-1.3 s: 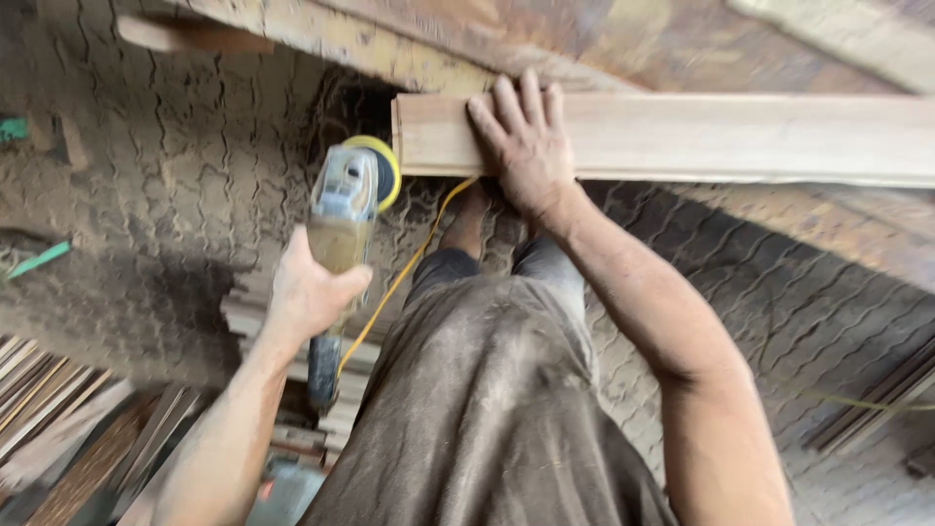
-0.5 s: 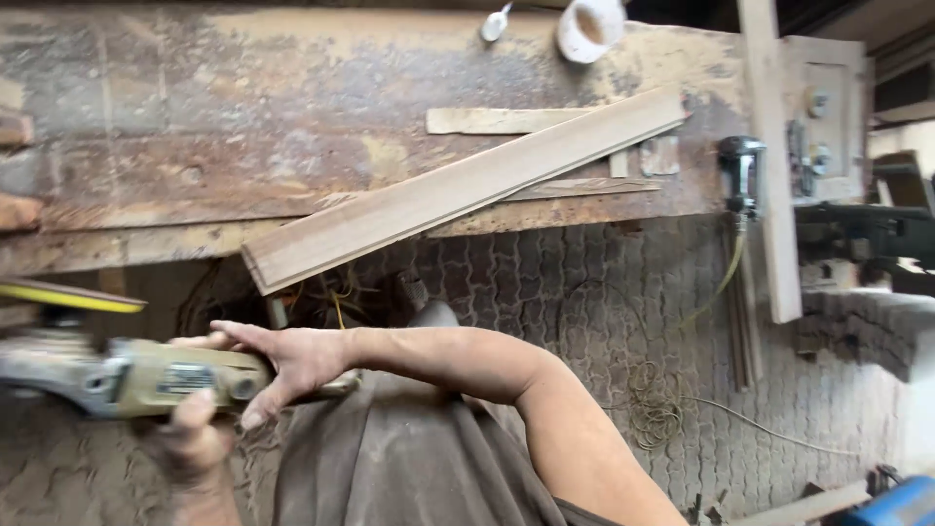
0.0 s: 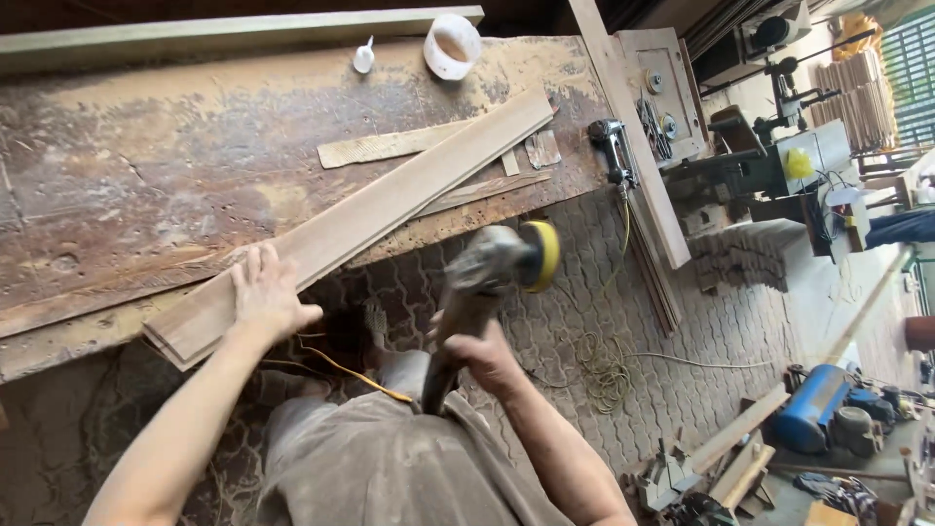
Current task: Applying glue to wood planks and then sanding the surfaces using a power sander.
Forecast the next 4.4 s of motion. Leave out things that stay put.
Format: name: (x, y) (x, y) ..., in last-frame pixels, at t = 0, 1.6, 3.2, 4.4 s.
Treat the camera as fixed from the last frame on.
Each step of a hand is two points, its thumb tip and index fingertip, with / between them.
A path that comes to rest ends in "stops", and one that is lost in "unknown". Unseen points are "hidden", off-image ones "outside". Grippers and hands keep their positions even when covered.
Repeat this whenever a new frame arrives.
wooden plank with grooved edge: (365, 222) (518, 397) outside outside
left hand: (318, 316)/(292, 266) (588, 489)/(557, 495) outside outside
right hand: (451, 344)/(439, 317) (521, 251)/(514, 228) (321, 453)/(304, 433) (445, 509)/(435, 487)

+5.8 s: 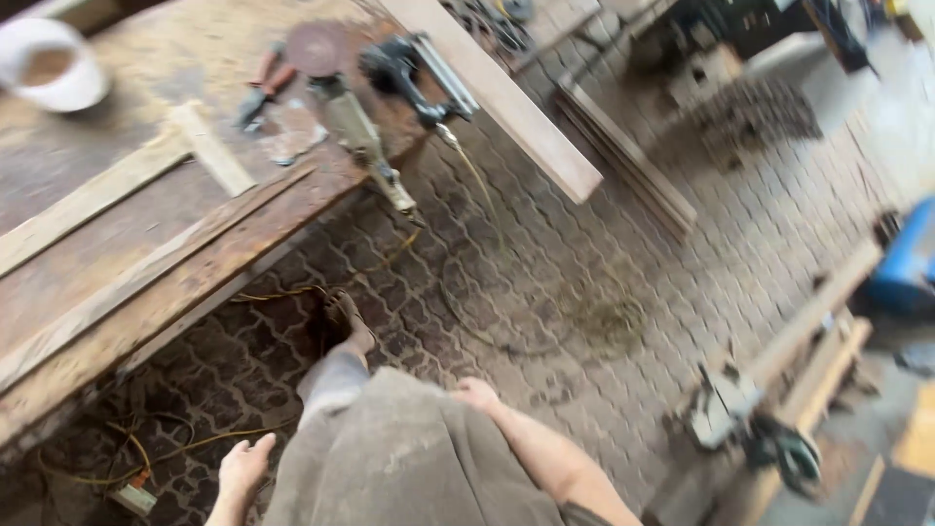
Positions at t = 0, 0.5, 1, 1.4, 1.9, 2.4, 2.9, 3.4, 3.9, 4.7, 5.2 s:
wooden plank with dark knot: (475, 76) (475, 76) (426, 27) outside (181, 289) outside outside outside outside outside outside
left hand: (271, 437)/(244, 442) (273, 279)/(260, 291) (369, 388)/(360, 414) (372, 311)/(361, 328) (193, 361)/(206, 341) outside outside outside outside outside outside
right hand: (450, 398)/(457, 394) (521, 189)/(538, 169) (521, 117)/(541, 128) (576, 111)/(571, 108) (440, 267)/(459, 255) (277, 397)/(233, 382) (173, 251)/(129, 197) (162, 233)/(179, 186) (170, 234)/(153, 195) (73, 288)/(42, 238) (90, 248)/(56, 211)

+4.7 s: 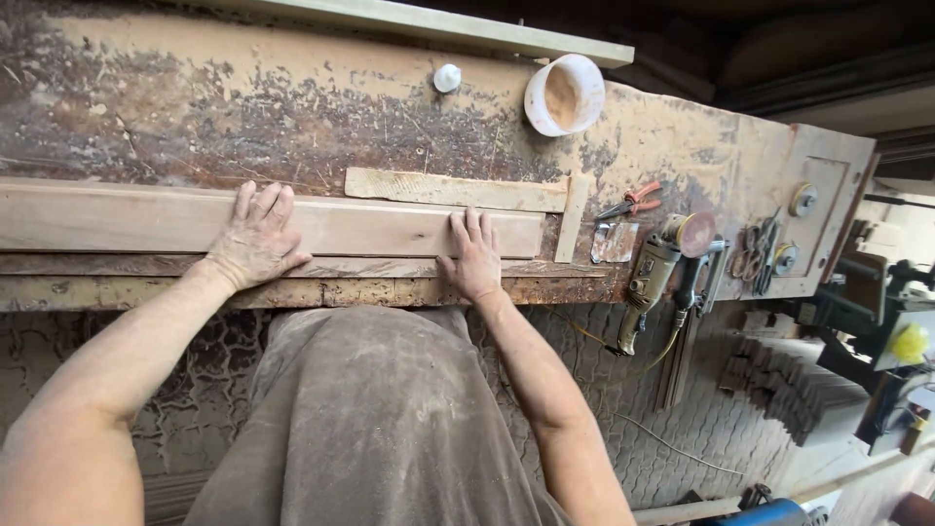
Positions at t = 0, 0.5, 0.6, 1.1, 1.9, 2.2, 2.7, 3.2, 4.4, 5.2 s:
wooden plank with dark knot: (256, 222) (326, 228) (326, 228) (328, 236) stops
small white glue bottle: (447, 77) (447, 77) (447, 77) (443, 88) (368, 237) (366, 311) (391, 298) (429, 274) (428, 278) (360, 308)
left hand: (307, 259)/(286, 241) (396, 246)/(362, 226) (396, 217)/(360, 204) (455, 101)/(435, 77) (385, 228)/(374, 224) (381, 304)/(373, 310) (409, 295)/(392, 298) (444, 273)/(434, 286) (443, 282)/(433, 287) (379, 308)/(367, 308)
right hand: (443, 257)/(459, 213) (489, 257)/(498, 222) (499, 244)/(507, 231) (540, 120)/(538, 118) (442, 241)/(441, 235) (426, 272)/(423, 241) (416, 300)/(410, 245) (481, 290)/(495, 236) (554, 148)/(557, 145) (478, 194)/(484, 199)

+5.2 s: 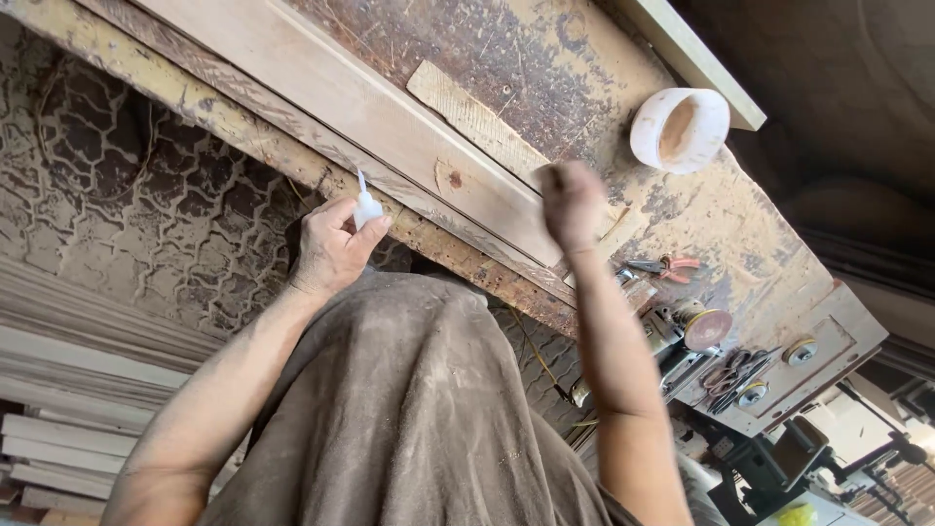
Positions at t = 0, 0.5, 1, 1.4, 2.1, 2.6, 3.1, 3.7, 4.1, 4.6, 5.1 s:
small white glue bottle: (367, 207) (318, 168) (352, 169) (400, 231) (351, 134) (336, 95) (328, 116) (329, 57) (332, 65) (408, 175) (441, 187)
worn piece of sandpaper: (637, 289) (637, 289) (637, 289) (653, 288) (536, 220) (528, 198) (404, 162) (442, 179) (460, 185) (529, 233) (560, 249)
left hand: (387, 219)/(373, 213) (337, 185)/(326, 175) (369, 189)/(359, 181) (418, 246)/(402, 237) (365, 159)/(353, 147) (343, 125)/(339, 107) (338, 142)/(337, 123) (338, 82)/(333, 68) (338, 91)/(336, 67) (410, 191)/(391, 181) (445, 203)/(426, 194)
right hand: (548, 165)/(549, 174) (437, 204)/(474, 173) (599, 282)/(608, 291) (618, 279)/(664, 275) (508, 238)/(565, 225) (473, 219)/(524, 180) (402, 179)/(415, 146) (418, 182)/(451, 166) (431, 184)/(448, 172) (510, 223)/(528, 218) (539, 247)/(565, 242)

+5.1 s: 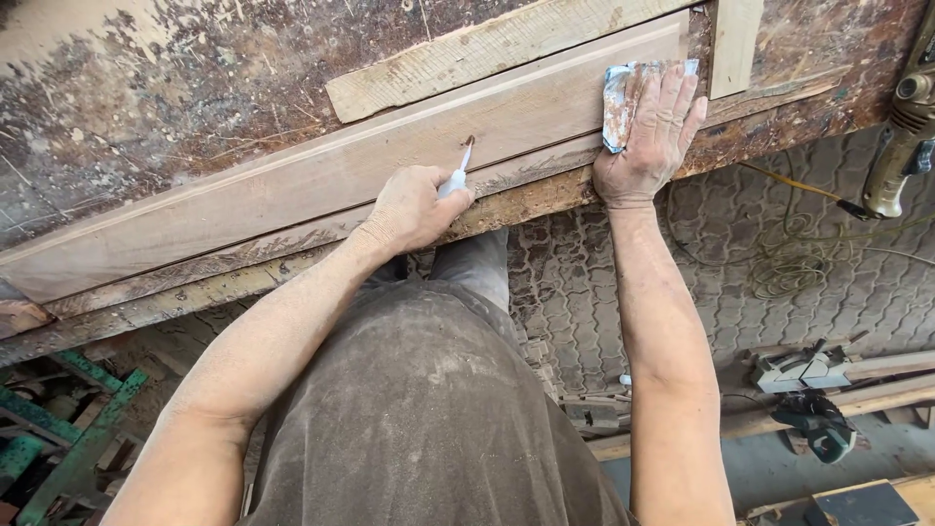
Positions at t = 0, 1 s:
small white glue bottle: (454, 181) (267, 289)
worn piece of sandpaper: (644, 102) (345, 212)
left hand: (467, 196)/(452, 197) (285, 293)/(282, 301)
right hand: (629, 112)/(658, 73) (385, 219)/(341, 190)

